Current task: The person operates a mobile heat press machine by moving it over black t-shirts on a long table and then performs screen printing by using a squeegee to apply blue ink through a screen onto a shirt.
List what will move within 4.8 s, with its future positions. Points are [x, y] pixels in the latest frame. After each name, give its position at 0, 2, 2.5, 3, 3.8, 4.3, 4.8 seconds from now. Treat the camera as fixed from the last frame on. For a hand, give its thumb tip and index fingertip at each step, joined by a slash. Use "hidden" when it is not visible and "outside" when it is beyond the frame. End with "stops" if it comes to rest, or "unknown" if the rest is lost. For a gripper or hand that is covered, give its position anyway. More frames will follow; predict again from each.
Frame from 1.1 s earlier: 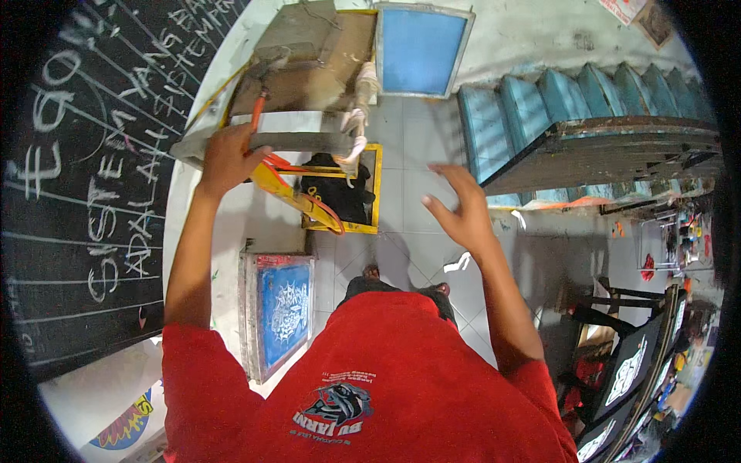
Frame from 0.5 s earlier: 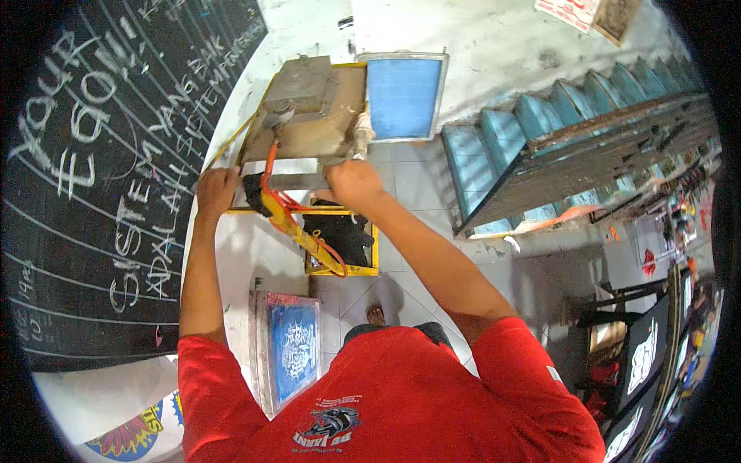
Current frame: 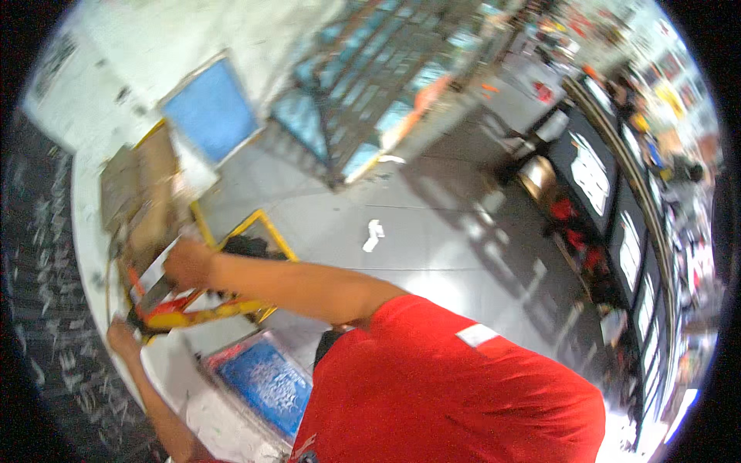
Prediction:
yellow-framed mobile heat press machine: [148, 237] [510, 298] [512, 289] [545, 299] [563, 279] [570, 260] [589, 234]
left hand: [121, 319]/[118, 315] [485, 376]/[450, 372] [500, 362]/[463, 349] [512, 353]/[482, 334] [526, 332]/[504, 303] [545, 313]/[525, 283] [569, 280]/[556, 253]
right hand: [180, 295]/[183, 275] [532, 365]/[558, 352] [533, 363]/[559, 354] [533, 375]/[555, 374] [529, 372]/[550, 378] [553, 345]/[572, 349] [572, 323]/[590, 327]

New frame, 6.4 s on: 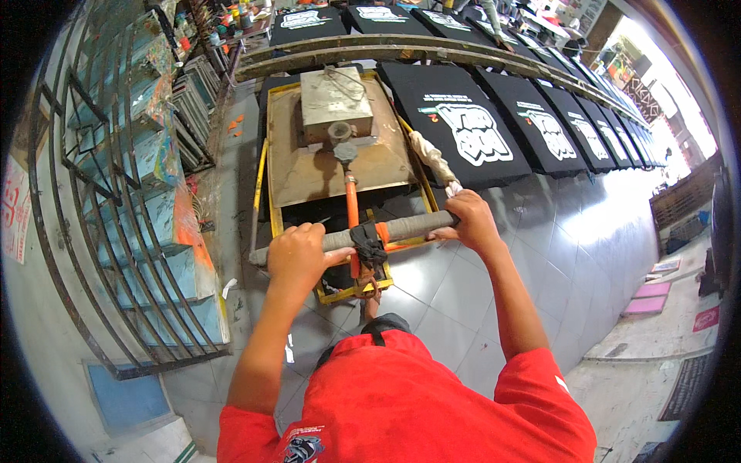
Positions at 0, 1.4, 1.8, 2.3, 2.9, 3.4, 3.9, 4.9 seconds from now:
yellow-framed mobile heat press machine: [347, 168] [344, 173] [333, 176] [370, 199] [406, 180] [411, 177] [404, 188] [350, 184]
left hand: [350, 253]/[317, 239] [335, 251]/[299, 243] [335, 248]/[298, 237] [348, 369]/[342, 370] [396, 362]/[397, 363] [400, 362]/[400, 364] [401, 360]/[400, 363] [287, 320]/[237, 270]
right hand: [433, 238]/[452, 215] [421, 238]/[439, 214] [422, 233]/[439, 209] [455, 183]/[454, 161] [457, 172]/[460, 155] [467, 174]/[468, 160] [472, 195]/[471, 183] [432, 241]/[439, 233]

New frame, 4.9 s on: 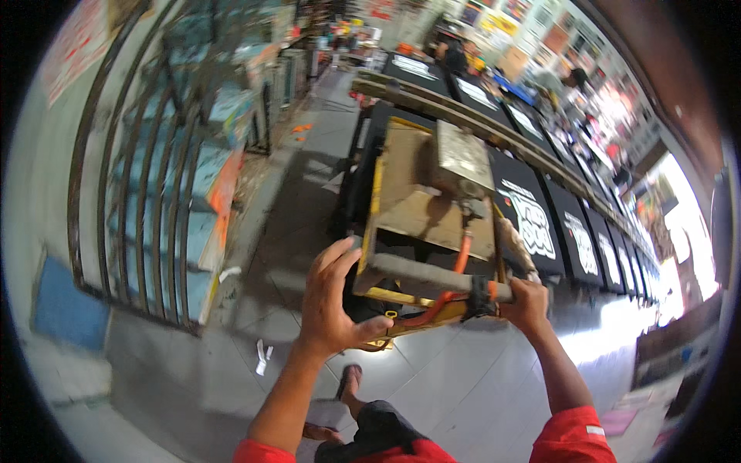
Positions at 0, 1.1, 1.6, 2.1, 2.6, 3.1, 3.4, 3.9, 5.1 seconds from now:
left hand: [396, 323]/[355, 251] [405, 319]/[390, 293] [417, 312]/[400, 285] [405, 310]/[386, 281] [400, 293]/[374, 267] [392, 295]/[368, 267] [373, 300]/[356, 271] [370, 323]/[355, 289] [397, 307]/[363, 280]
right hand: [501, 300]/[512, 293] [492, 315]/[500, 309] [500, 314]/[513, 286] [494, 319]/[518, 302] [489, 305]/[514, 297] [488, 309]/[510, 301] [485, 317]/[507, 308] [487, 325]/[512, 313] [486, 312]/[510, 303]

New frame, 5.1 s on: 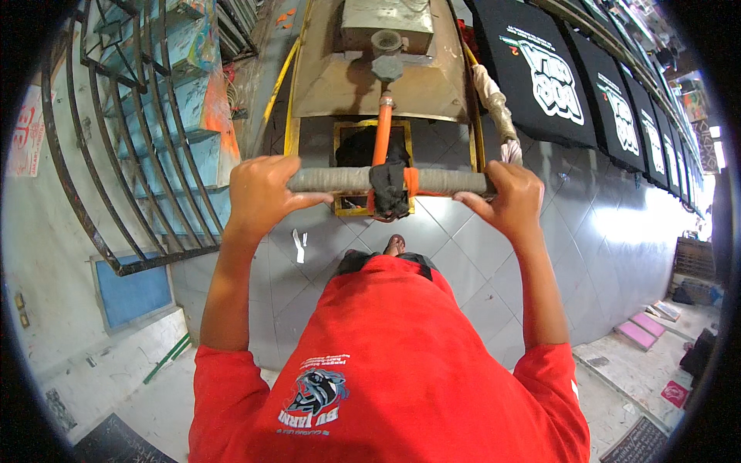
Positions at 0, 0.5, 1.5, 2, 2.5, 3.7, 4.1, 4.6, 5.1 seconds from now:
yellow-framed mobile heat press machine: [386, 90] [379, 86] [388, 30] [388, 37] [381, 35] [394, 31] stops
left hand: [330, 201]/[284, 182] [339, 186]/[297, 163] [341, 105]/[299, 90] [340, 100]/[306, 66] [346, 102]/[314, 76] [350, 126]/[310, 111] [348, 125]/[306, 109] [350, 121]/[311, 107] [354, 123]/[313, 108]
right hand: [456, 198]/[494, 187] [464, 183]/[499, 170] [455, 103]/[488, 97] [455, 93]/[480, 72] [456, 96]/[484, 73] [467, 120]/[500, 115] [465, 122]/[499, 113] [468, 117]/[501, 109] [472, 120]/[504, 113]

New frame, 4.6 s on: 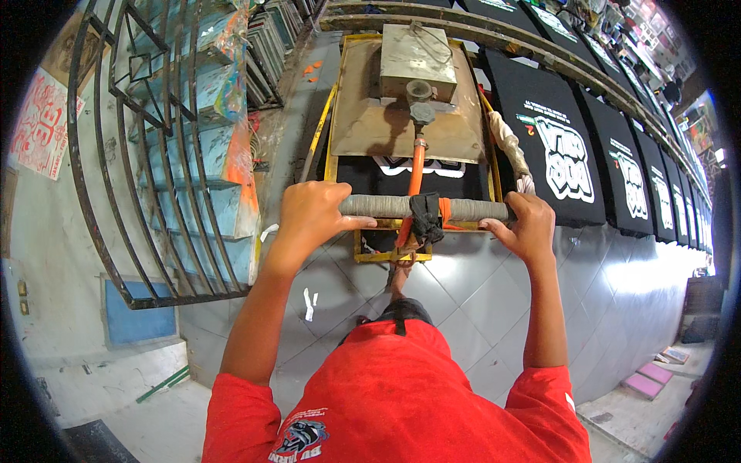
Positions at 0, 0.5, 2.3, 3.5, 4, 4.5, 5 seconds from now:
yellow-framed mobile heat press machine: [417, 133] [421, 135] [414, 191] [422, 194] [422, 194] [424, 192] [505, 218]
left hand: [371, 226]/[334, 207] [375, 228]/[336, 209] [369, 315]/[327, 297] [372, 322]/[331, 301] [372, 319]/[332, 299] [379, 315]/[338, 298] [484, 336]/[453, 323]
right hand: [481, 224]/[514, 214] [485, 226]/[516, 218] [478, 310]/[514, 301] [479, 314]/[512, 300] [479, 314]/[513, 301] [484, 312]/[517, 298] [557, 325]/[580, 311]

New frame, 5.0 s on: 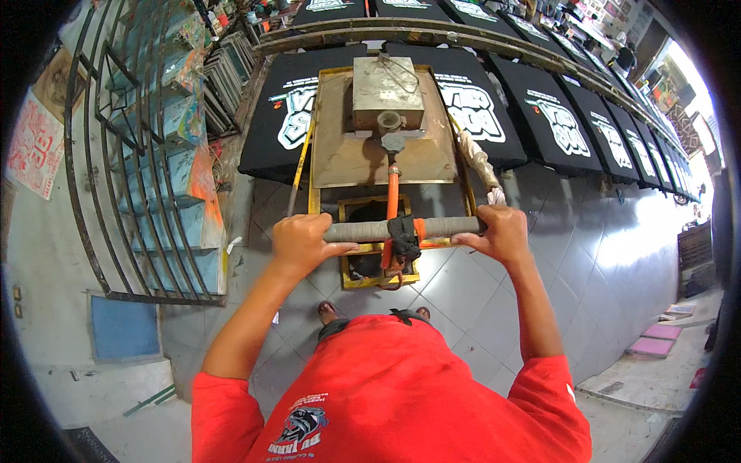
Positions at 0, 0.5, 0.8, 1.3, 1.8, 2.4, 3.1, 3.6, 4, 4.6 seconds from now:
yellow-framed mobile heat press machine: [391, 162] [469, 155] [487, 151] [488, 149] [490, 152] stops
left hand: [357, 248]/[319, 234] [466, 231]/[432, 217] [494, 223]/[464, 209] [493, 219]/[465, 202] [501, 226]/[482, 193] [316, 250]/[308, 235] [292, 172]/[290, 149] [295, 175]/[295, 151] stops
right hand: [455, 240]/[485, 225] [534, 230]/[554, 218] [551, 218]/[572, 209] [552, 214]/[572, 204] [556, 214]/[571, 198] [563, 285]/[580, 284] [411, 320]/[425, 318] [403, 325]/[417, 324] [399, 324]/[414, 323] [394, 323]/[408, 323]

